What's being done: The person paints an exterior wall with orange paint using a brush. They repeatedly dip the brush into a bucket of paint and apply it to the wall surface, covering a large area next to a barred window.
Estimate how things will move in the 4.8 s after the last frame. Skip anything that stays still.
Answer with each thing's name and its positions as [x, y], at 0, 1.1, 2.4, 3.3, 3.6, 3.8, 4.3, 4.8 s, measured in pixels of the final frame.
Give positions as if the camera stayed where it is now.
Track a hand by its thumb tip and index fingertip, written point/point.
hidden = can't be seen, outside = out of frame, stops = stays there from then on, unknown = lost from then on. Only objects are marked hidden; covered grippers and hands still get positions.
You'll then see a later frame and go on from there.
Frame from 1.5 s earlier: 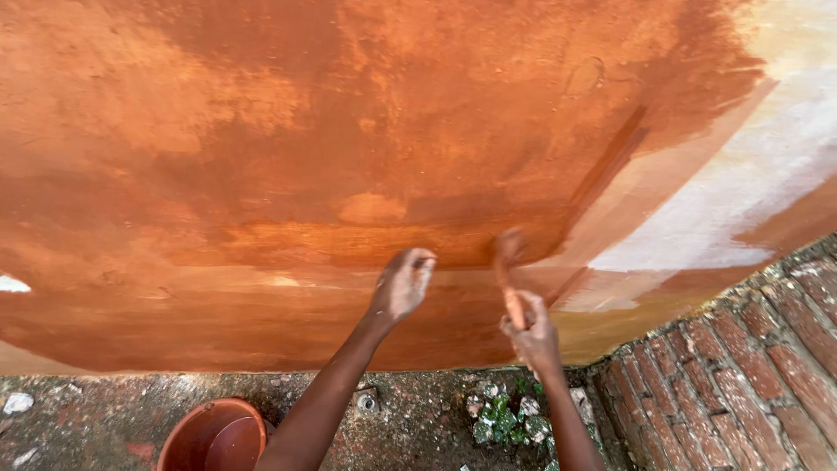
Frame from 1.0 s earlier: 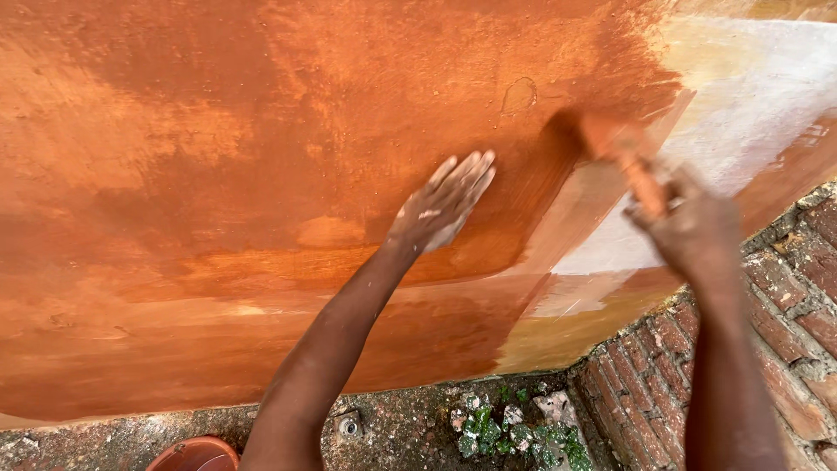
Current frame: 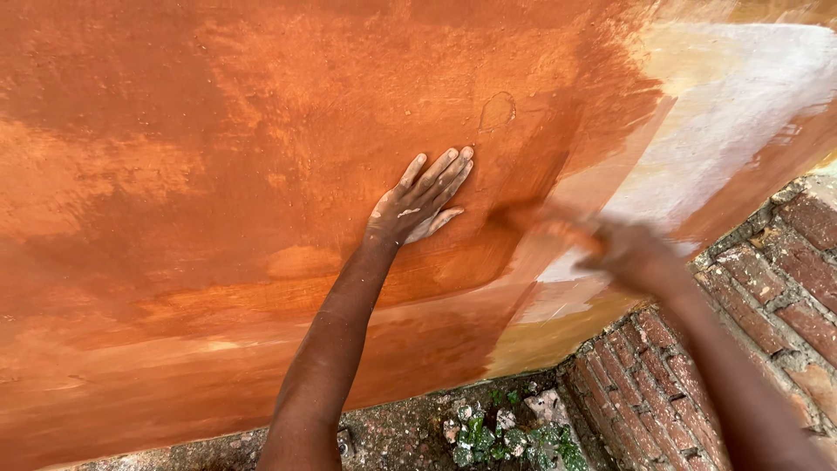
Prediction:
orange paintbrush: [556, 224] [509, 313] [612, 156] [469, 263] [334, 302] [375, 296] [329, 312] [468, 309]
left hand: [464, 211]/[472, 160] [464, 211]/[472, 161] [320, 211]/[343, 170] [304, 245]/[319, 204] [306, 240]/[323, 201] [295, 244]/[314, 208] [283, 261]/[298, 219] [278, 259]/[294, 219]
right hand: [579, 269]/[577, 226] [527, 341]/[529, 315] [575, 218]/[612, 192] [443, 297]/[478, 276] [336, 356]/[360, 318] [376, 343]/[400, 311] [315, 352]/[344, 321] [448, 318]/[470, 310]

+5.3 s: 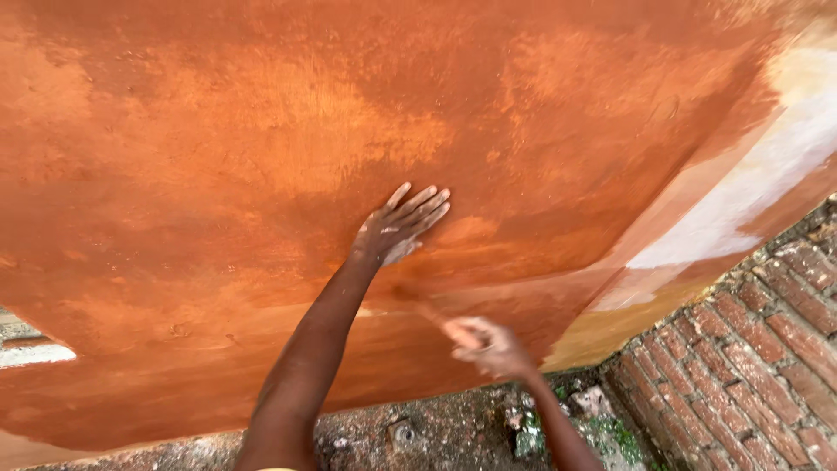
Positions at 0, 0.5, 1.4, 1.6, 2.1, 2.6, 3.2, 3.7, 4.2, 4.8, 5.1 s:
orange paintbrush: [434, 318] [480, 269] [570, 282] [669, 204] [641, 222] [776, 80] [661, 229] [688, 183] [748, 148] [659, 162] [585, 158]
left hand: [424, 248]/[447, 205] [406, 245]/[405, 212] [529, 280]/[534, 252] [548, 266]/[559, 238] [544, 229]/[558, 198] [548, 209]/[563, 169] [583, 179]/[622, 122] [576, 199]/[616, 127] [605, 207]/[621, 125] [658, 232]/[679, 190] [596, 203]/[561, 175]
right hand: [461, 345]/[463, 317] [472, 314]/[494, 284] [593, 319]/[595, 290] [689, 233]/[692, 231] [653, 265]/[653, 258] [781, 155]/[798, 143] [680, 238]/[671, 219] [705, 228]/[712, 225] [758, 188]/[762, 178] [671, 201]/[659, 168] [596, 207]/[585, 172]

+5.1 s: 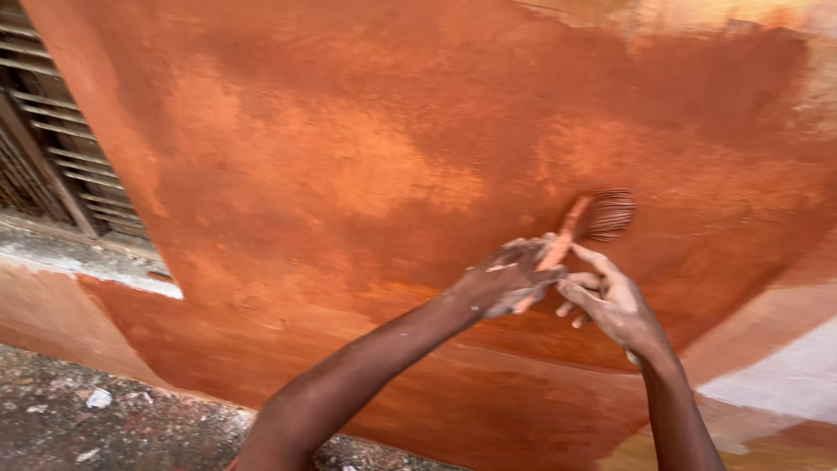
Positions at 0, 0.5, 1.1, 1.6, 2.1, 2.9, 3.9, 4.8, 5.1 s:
orange paintbrush: [570, 235] [338, 203] [384, 207] [316, 184] [326, 205] [404, 206] [570, 221] [510, 308] [505, 327]
left hand: [562, 278]/[552, 247] [325, 258]/[342, 232] [390, 257]/[390, 245] [322, 243]/[322, 220] [328, 231]/[325, 208] [426, 250]/[426, 227] [569, 273]/[581, 237] [481, 352]/[514, 335] [477, 390]/[511, 349]
right hand: [562, 282]/[572, 249] [466, 237]/[485, 208] [465, 243]/[485, 190] [464, 240]/[484, 191] [465, 255]/[485, 194] [619, 279]/[663, 189] [625, 272]/[654, 189] [613, 271]/[675, 194] [516, 377]/[518, 353]

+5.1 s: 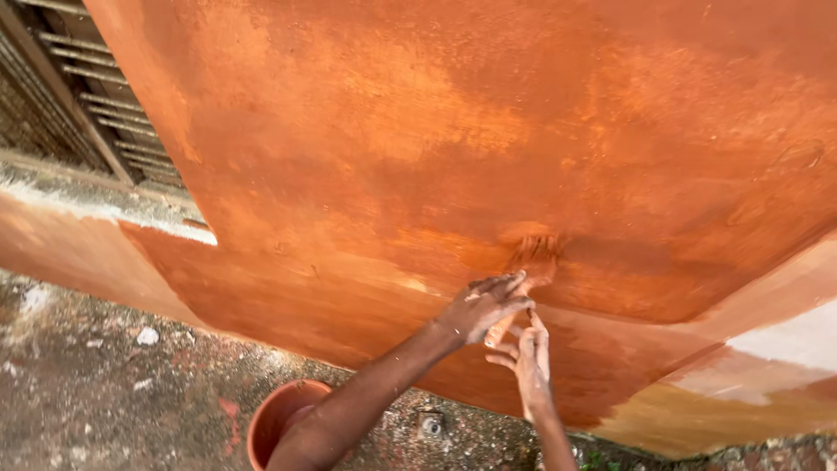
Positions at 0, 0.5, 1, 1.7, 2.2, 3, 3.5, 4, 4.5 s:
orange paintbrush: [524, 283] [562, 296] [461, 274] [350, 338] [359, 441] [351, 394] [341, 444] [343, 458] [347, 428]
left hand: [496, 342]/[531, 303] [423, 302]/[427, 251] [366, 239]/[363, 211] [323, 295]/[320, 271] [306, 388]/[308, 369] [313, 413]/[321, 402] [306, 462]/[310, 448] [312, 456]/[313, 449] [307, 436]/[306, 420]
right hand: [536, 328]/[538, 308] [519, 298]/[567, 295] [466, 308]/[483, 279] [345, 370]/[357, 349] [342, 464]/[350, 466] [352, 397]/[352, 409] [337, 470]/[344, 468] outside [357, 469]/[354, 441]

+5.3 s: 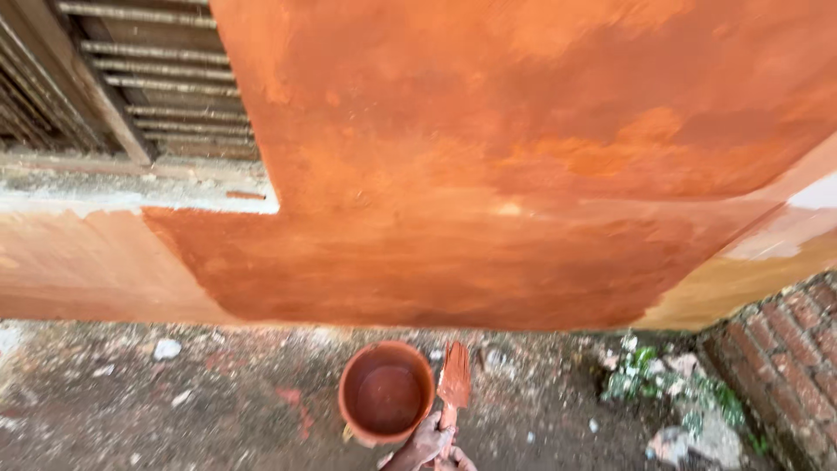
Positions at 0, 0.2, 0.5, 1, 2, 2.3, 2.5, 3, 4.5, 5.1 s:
orange paintbrush: [452, 396] [492, 383] [547, 324] [515, 283] [568, 260] [461, 255] [437, 266] [622, 254] [402, 242] [449, 246]
left hand: [464, 419]/[460, 415] [510, 406]/[503, 397] [556, 353]/[533, 332] [498, 316]/[496, 297] [450, 245]/[445, 208] [429, 248]/[417, 219] [424, 253]/[413, 224] [444, 254]/[431, 230] [372, 244]/[372, 233] [395, 245]/[379, 198]
right hand: [430, 414]/[429, 401] [475, 408]/[471, 395] [544, 352]/[541, 340] [495, 308]/[493, 302] [544, 282]/[561, 273] [453, 284]/[466, 268] [445, 290]/[452, 270] [602, 275]/[621, 266] [404, 282]/[417, 255] [461, 281]/[473, 271]

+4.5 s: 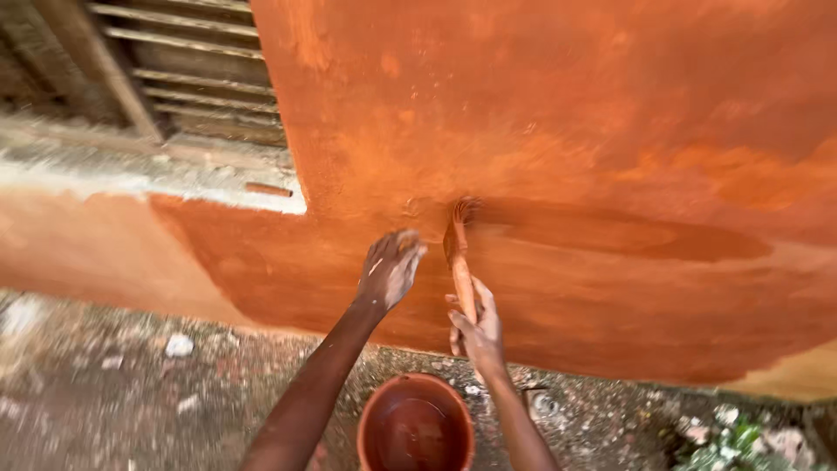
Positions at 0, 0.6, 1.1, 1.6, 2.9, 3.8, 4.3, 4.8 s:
orange paintbrush: [459, 258] [525, 272] [516, 295] [547, 283] [506, 285] [430, 281] [479, 305] [494, 284]
left hand: [418, 255]/[420, 240] [445, 259]/[435, 196] [433, 263]/[423, 213] [415, 253]/[420, 212] [389, 247]/[397, 215] [384, 246]/[397, 216] [377, 246]/[398, 216] [387, 264]/[391, 222]
right hand: [456, 313]/[477, 278] [538, 324]/[557, 313] [528, 331]/[541, 321] [547, 312]/[561, 296] [494, 313]/[511, 301] [421, 301]/[432, 283] [459, 318]/[478, 309] [485, 306]/[501, 286]

